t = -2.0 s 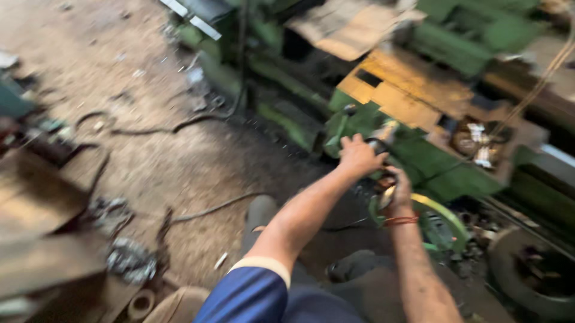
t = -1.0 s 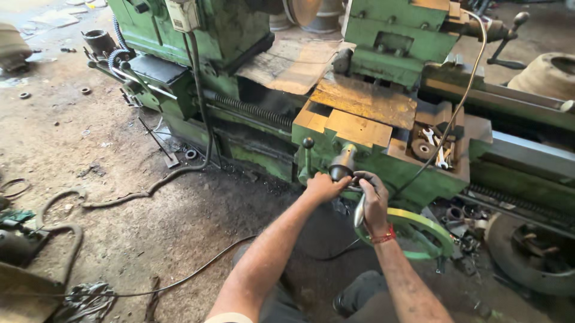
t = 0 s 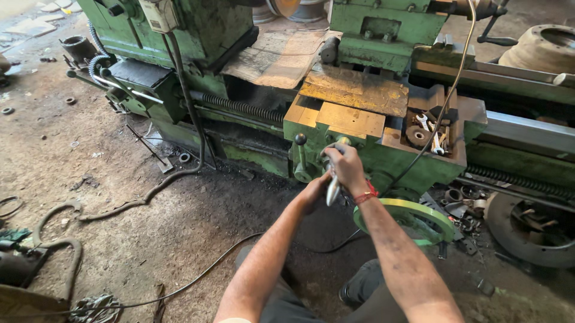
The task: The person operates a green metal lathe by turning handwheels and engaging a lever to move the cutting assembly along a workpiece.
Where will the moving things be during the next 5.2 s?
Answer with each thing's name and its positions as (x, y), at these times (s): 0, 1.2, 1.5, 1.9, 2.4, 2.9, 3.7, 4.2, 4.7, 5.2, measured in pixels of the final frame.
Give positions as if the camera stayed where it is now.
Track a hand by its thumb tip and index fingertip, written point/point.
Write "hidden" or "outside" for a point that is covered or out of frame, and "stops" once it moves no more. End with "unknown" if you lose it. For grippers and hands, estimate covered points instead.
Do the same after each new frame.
left hand: (331, 170)/(342, 177) (301, 152)/(302, 157) (328, 183)/(324, 177) (328, 184)/(324, 181) (332, 196)/(322, 184) (333, 195)/(320, 185) (339, 195)/(323, 188) (339, 194)/(326, 187) (340, 190)/(333, 191) (333, 183)/(334, 193)
right hand: (329, 149)/(323, 155) (357, 171)/(358, 168) (381, 204)/(391, 202) (372, 206)/(386, 202) stops

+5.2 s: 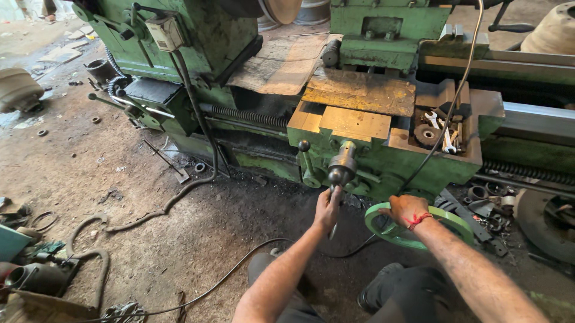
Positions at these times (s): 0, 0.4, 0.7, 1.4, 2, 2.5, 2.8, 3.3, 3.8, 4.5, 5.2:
silver ball crank handle: (335, 190) (336, 189) (336, 186) (342, 194) (338, 189) (343, 189) (331, 188) (322, 186) (314, 184) (317, 185) (335, 186)
left hand: (339, 188)/(342, 198) (336, 187)/(344, 197) (339, 185)/(344, 187) (360, 169)/(336, 176) (331, 159)/(325, 181) (321, 165)/(326, 184) (316, 170)/(329, 182) (328, 178)/(338, 180) (322, 184)/(334, 187) (297, 156)/(300, 168) (335, 178)/(325, 178)
right hand: (379, 212)/(396, 206) (379, 211)/(396, 207) (368, 204)/(381, 200) (339, 195)/(339, 198) (330, 192)/(350, 200) (367, 167)/(353, 184) (341, 159)/(335, 175) (315, 154)/(317, 172) (301, 157)/(306, 170) (292, 167)/(295, 167) (336, 202)/(330, 188)

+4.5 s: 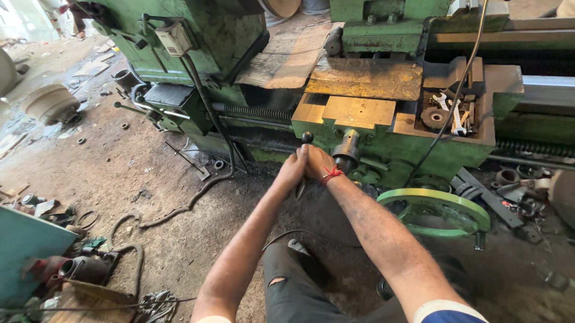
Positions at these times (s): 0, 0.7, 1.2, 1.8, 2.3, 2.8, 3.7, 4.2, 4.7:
silver ball crank handle: (323, 174) (339, 174) (334, 178) (332, 183) (330, 183) (337, 176) (344, 182) (357, 175) (357, 171)
left hand: (301, 147)/(306, 159) (338, 166)/(329, 167) (329, 175)/(328, 178) (341, 191)/(341, 186) (348, 193)/(347, 189) (363, 189)/(369, 189) (342, 198)/(340, 184) (359, 170)/(337, 174) (355, 165)/(335, 174)
right hand: (298, 158)/(301, 158) (341, 190)/(334, 176) (333, 178)/(334, 168) (313, 169)/(322, 168) (302, 173)/(317, 172) (297, 176)/(309, 171) (324, 160)/(327, 152) (363, 167)/(364, 176) (365, 163)/(363, 163)

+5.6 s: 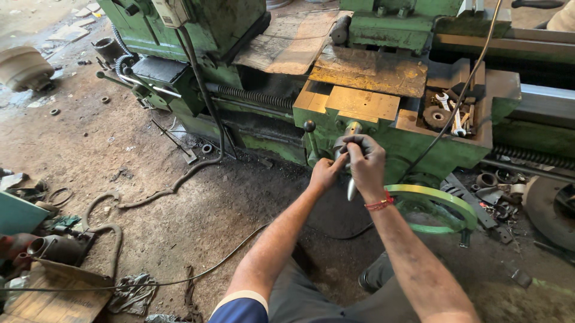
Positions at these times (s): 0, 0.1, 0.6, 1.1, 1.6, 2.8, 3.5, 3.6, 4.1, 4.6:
silver ball crank handle: (348, 163) (345, 161) (335, 162) (331, 162) (328, 160) (333, 166) stops
left hand: (345, 157)/(334, 174) (344, 157)/(335, 175) (337, 161)/(341, 170) (339, 156)/(345, 161) (340, 161)/(345, 167) (337, 167)/(344, 179) (286, 190)/(294, 192) (267, 180)/(277, 185) (380, 148)/(373, 140) (386, 187)/(367, 179)
right hand: (352, 143)/(345, 141) (347, 142)/(340, 140) (331, 137)/(325, 135) (317, 137)/(313, 136) (300, 139)/(301, 139) (290, 148)/(291, 149) (289, 155)/(291, 157) (288, 156)/(290, 157) (288, 159)/(293, 160) (287, 160)/(293, 161)

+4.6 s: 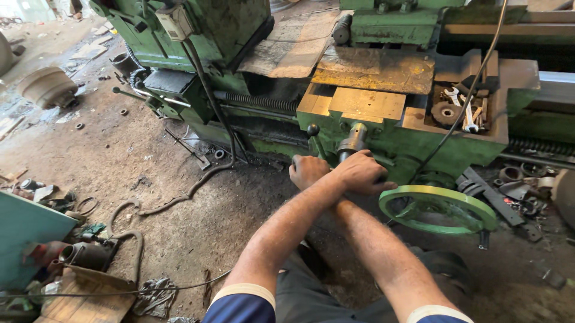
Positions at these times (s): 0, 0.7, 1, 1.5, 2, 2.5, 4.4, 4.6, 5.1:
silver ball crank handle: (340, 172) (340, 173) (341, 174) (343, 174) (344, 173) (342, 173) (337, 194) (343, 191) (350, 182)
left hand: (393, 190)/(374, 181) (389, 171)/(375, 174) (388, 169)/(377, 172) (387, 165)/(378, 169) (382, 157)/(370, 165) (375, 152)/(366, 161) unknown
right hand: (292, 166)/(298, 167) (298, 174)/(304, 177) (299, 177)/(305, 180) (304, 181)/(308, 183) (309, 183)/(312, 186) (313, 185)/(316, 187) (270, 228)/(279, 224) (300, 213)/(311, 210) (334, 194)/(339, 197)

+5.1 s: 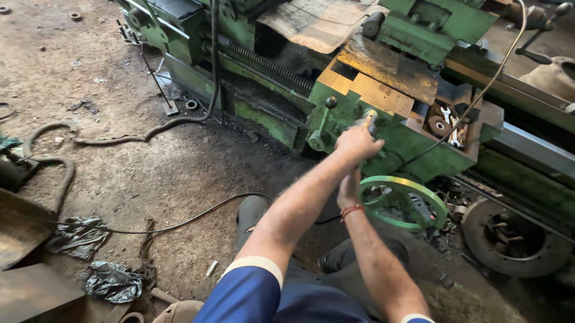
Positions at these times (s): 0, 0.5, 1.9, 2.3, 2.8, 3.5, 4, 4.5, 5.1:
silver ball crank handle: (355, 157) (352, 157) (358, 151) (360, 152) stops
left hand: (384, 145)/(364, 140) (369, 144)/(361, 137) (356, 131)/(355, 139) (352, 131)/(353, 140) (353, 130)/(356, 141) (350, 131)/(357, 141) (347, 132)/(358, 143) (344, 133)/(353, 143) (340, 138)/(346, 143)
right hand: (337, 164)/(336, 170) (352, 156)/(338, 163) (362, 152)/(362, 164) (366, 152)/(368, 165) (390, 166)/(386, 155) (373, 159)/(375, 146) (374, 160)/(372, 147) (375, 158)/(371, 146) (378, 154)/(373, 144)

